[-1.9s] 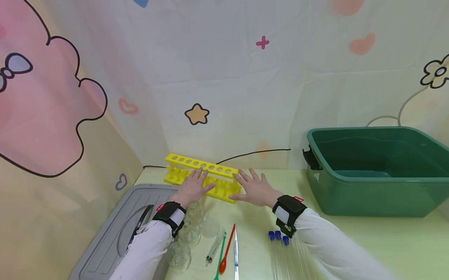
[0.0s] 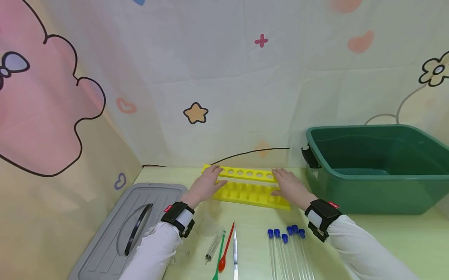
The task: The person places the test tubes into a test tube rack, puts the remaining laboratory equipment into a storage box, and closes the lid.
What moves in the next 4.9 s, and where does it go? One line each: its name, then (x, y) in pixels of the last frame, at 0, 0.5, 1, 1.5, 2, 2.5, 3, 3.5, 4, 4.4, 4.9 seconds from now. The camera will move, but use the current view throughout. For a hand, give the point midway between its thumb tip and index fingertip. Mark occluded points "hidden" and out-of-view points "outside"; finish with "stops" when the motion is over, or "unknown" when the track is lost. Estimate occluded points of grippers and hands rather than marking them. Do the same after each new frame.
yellow test tube rack: (246, 185) (250, 190) (256, 194) (258, 197) stops
blue-capped test tube: (308, 257) (308, 257) (308, 257) (308, 257) (308, 257) (308, 257) (308, 257) (311, 257) (317, 255) (318, 238) (283, 196)
left hand: (228, 173) (214, 175) (218, 181) (221, 183) stops
right hand: (272, 180) (277, 183) (284, 186) (287, 189) (287, 188) (289, 203) (303, 227) (305, 236) (310, 236) (306, 211) (279, 176)

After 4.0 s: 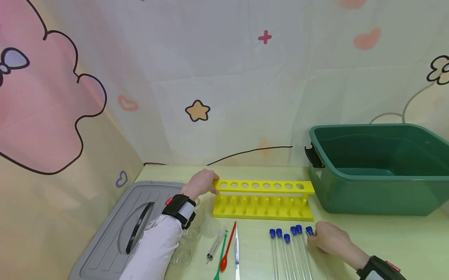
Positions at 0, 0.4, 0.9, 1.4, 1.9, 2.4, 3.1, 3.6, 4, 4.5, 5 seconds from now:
blue-capped test tube: (320, 256) (321, 239) (286, 196) (252, 169) (230, 165) (224, 171) (222, 181) (222, 187) stops
right hand: (312, 236) (309, 212) (282, 176) (255, 155) (235, 154) (227, 159) (225, 168) (225, 173) (225, 175) (231, 171) (250, 169)

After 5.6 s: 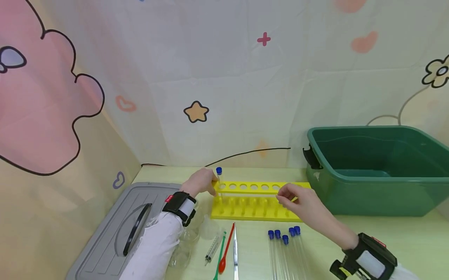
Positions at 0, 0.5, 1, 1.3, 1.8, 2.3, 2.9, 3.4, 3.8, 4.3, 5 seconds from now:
blue-capped test tube: (302, 254) (302, 254) (303, 254) (304, 254) (308, 254) (312, 237) (279, 190) (255, 169) (242, 165) (233, 169) (233, 177)
right hand: (277, 196) (299, 222) (297, 230) (297, 231) (301, 233) (303, 207) (279, 167) (259, 152) (246, 149) (238, 154) (236, 162)

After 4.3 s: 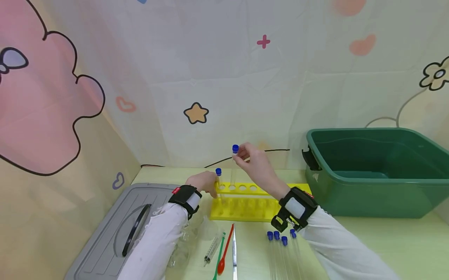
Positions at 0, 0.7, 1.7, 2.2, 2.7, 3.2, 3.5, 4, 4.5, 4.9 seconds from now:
blue-capped test tube: (233, 170) (233, 178) (232, 186) (232, 185) (232, 189) stops
right hand: (237, 155) (236, 163) (234, 172) (238, 175) (243, 178) (259, 183) (269, 190) (286, 211) (295, 234) (293, 235)

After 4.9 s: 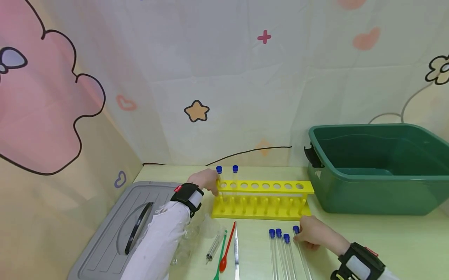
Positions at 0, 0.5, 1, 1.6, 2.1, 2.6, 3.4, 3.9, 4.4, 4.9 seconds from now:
blue-capped test tube: (304, 255) (303, 248) (293, 223) (275, 191) (262, 173) (253, 168) (246, 170) (245, 175) (245, 182) (245, 184)
right hand: (295, 233) (292, 222) (283, 196) (272, 169) (265, 156) (256, 153) (249, 157) (247, 161) (246, 167) (246, 170)

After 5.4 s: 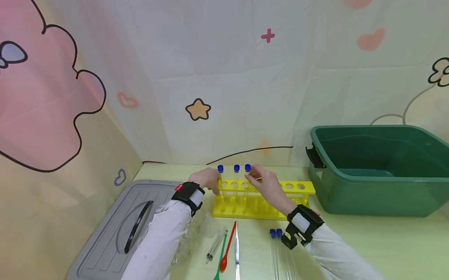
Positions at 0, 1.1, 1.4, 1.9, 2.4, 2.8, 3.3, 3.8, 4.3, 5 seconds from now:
right hand: (248, 173) (259, 178) (262, 185) (270, 198) (280, 213) (286, 225) (288, 236) stops

